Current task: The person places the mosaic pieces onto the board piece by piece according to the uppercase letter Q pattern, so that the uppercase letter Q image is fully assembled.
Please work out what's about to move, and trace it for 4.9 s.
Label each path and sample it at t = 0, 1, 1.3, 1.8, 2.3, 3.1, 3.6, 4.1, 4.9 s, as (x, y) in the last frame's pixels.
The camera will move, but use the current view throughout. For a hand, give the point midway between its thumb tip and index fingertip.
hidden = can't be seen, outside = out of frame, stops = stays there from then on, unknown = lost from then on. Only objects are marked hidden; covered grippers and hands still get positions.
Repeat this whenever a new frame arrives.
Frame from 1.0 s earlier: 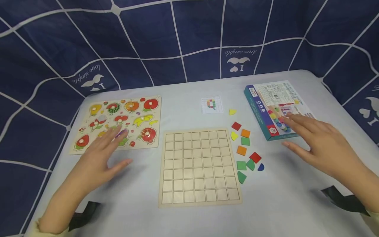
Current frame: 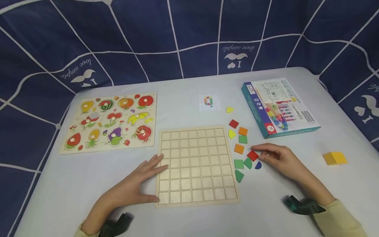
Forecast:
red square tile: (253, 155) (252, 159) (253, 159) (253, 159) (253, 156) (253, 154) (223, 155) (199, 166) (198, 169)
right hand: (256, 155) (254, 159) (253, 162) (255, 161) (255, 159) (254, 157) (224, 158) (198, 170) (197, 173)

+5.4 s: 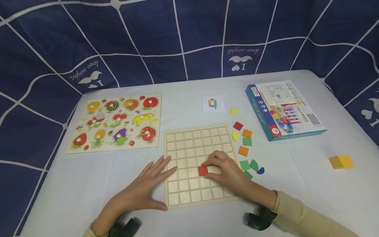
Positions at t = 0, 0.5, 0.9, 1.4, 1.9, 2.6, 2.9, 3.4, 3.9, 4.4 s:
green square tile: (245, 165) (245, 165) (245, 165) (245, 166) (244, 165) (240, 159) (226, 152) (212, 158) stops
right hand: (201, 175) (216, 166) (250, 159) (245, 168) (246, 168) (241, 161) (228, 155) (212, 160) stops

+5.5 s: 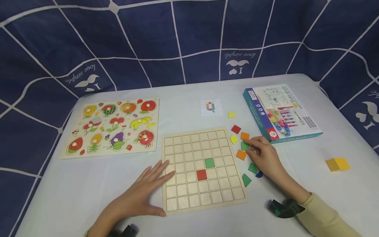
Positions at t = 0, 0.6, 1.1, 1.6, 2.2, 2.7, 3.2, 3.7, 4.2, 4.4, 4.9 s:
green square tile: (245, 145) (244, 146) (236, 140) (207, 147) (207, 153) stops
right hand: (245, 147) (244, 149) (237, 143) (206, 149) (205, 155) (206, 154) (228, 126) (234, 130) stops

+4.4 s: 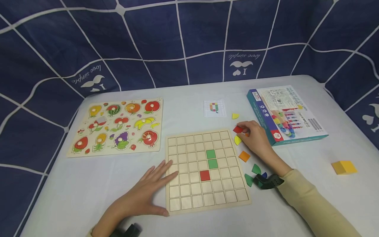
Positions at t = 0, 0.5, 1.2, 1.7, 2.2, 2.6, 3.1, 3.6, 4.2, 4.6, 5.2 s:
red square tile: (238, 130) (237, 126) (200, 143) (199, 147) stops
orange square tile: (244, 157) (244, 157) (244, 157) (244, 157) (244, 157) (244, 157) (244, 157) (244, 157) (245, 156) (243, 155) (206, 154)
right hand: (238, 130) (236, 128) (198, 144) (197, 147) (198, 147) (226, 145) (246, 157) (242, 159) (243, 159) (242, 157) (203, 157)

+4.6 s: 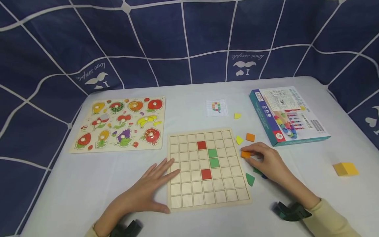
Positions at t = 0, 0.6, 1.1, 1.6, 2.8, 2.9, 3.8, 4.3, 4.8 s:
orange square tile: (245, 154) (208, 152) (195, 165) stops
orange square tile: (250, 137) (250, 137) (250, 137) (250, 137) (250, 138) (249, 140) (246, 137) (211, 140) (193, 152)
right hand: (244, 157) (205, 156) (192, 169) (191, 170) (247, 139) (247, 139) (244, 137) (208, 141) (189, 154)

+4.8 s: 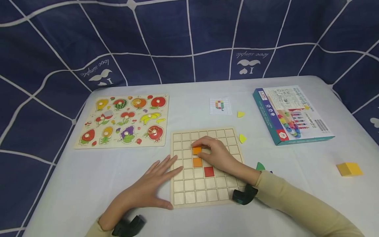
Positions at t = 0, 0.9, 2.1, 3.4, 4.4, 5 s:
green quarter-circle tile: (261, 167) hidden (259, 167) (262, 162) (219, 167) (218, 170)
right hand: (193, 152) (219, 144) (259, 169) (260, 168) (221, 170) (219, 170)

